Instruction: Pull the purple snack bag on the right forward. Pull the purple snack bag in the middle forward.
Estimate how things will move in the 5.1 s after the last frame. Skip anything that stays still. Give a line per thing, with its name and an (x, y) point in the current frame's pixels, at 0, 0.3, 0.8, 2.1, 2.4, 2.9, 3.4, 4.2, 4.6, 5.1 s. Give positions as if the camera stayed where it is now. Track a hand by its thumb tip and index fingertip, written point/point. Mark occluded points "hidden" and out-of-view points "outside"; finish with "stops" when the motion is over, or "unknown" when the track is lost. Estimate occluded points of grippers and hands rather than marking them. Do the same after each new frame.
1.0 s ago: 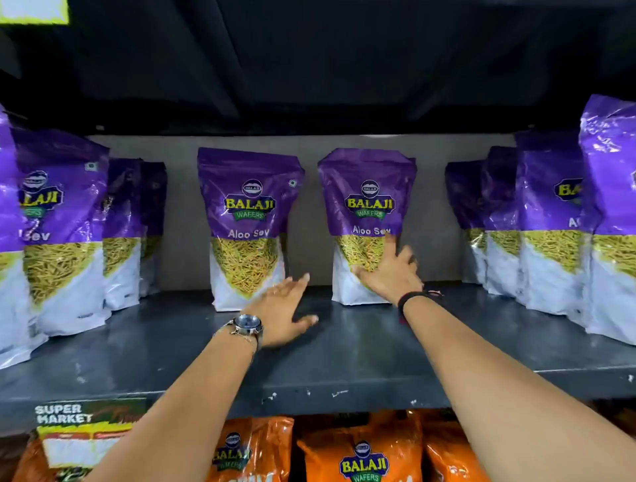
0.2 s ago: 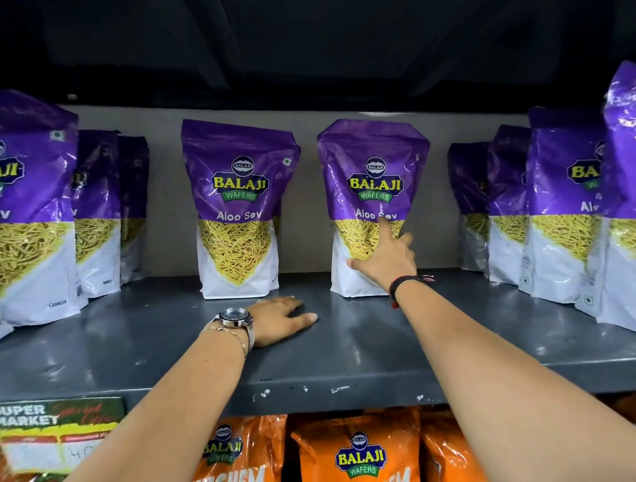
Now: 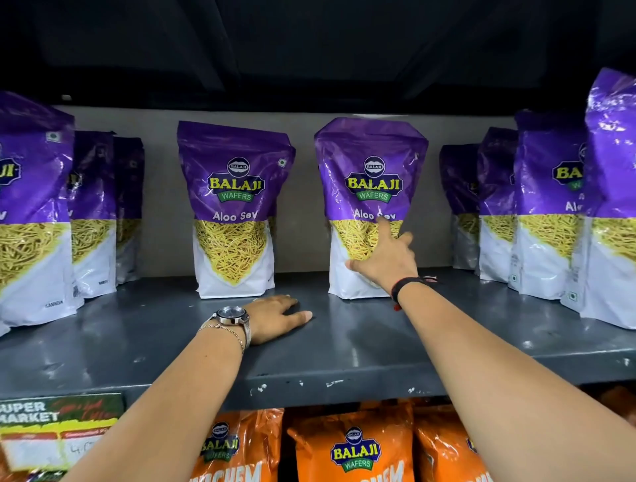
purple Balaji Aloo Sev bag: (370, 207) (376, 208) (386, 208) (409, 209) (411, 209) (414, 208) (425, 208) stops
left hand: (312, 313)/(300, 296) (311, 313)/(299, 297) (311, 313)/(300, 297) (312, 311)/(301, 300) (312, 312)/(302, 300) (312, 311)/(303, 298) (230, 328)/(218, 314) (138, 334)/(142, 313) stops
right hand: (349, 262)/(380, 218) (354, 266)/(386, 217) (360, 272)/(397, 218) (380, 290)/(430, 217) (380, 289)/(431, 217) (381, 292)/(436, 216) (255, 235)/(276, 188) (204, 261)/(240, 215) (200, 261)/(236, 214) (197, 272)/(236, 216)

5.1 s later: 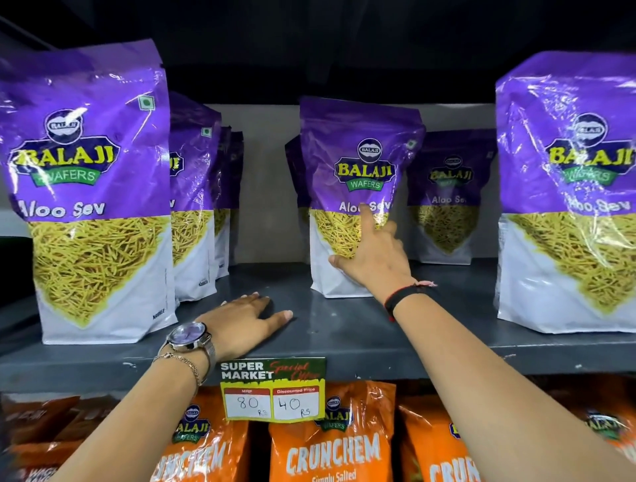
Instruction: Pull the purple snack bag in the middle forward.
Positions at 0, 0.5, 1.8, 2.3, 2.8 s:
purple Balaji Aloo Sev bag: (357, 197) (359, 197) (378, 201) (386, 201) (377, 200)
right hand: (330, 256)/(361, 205) (331, 262)/(365, 202) (334, 286)/(385, 198) (338, 295)/(398, 192) (334, 279)/(379, 202)

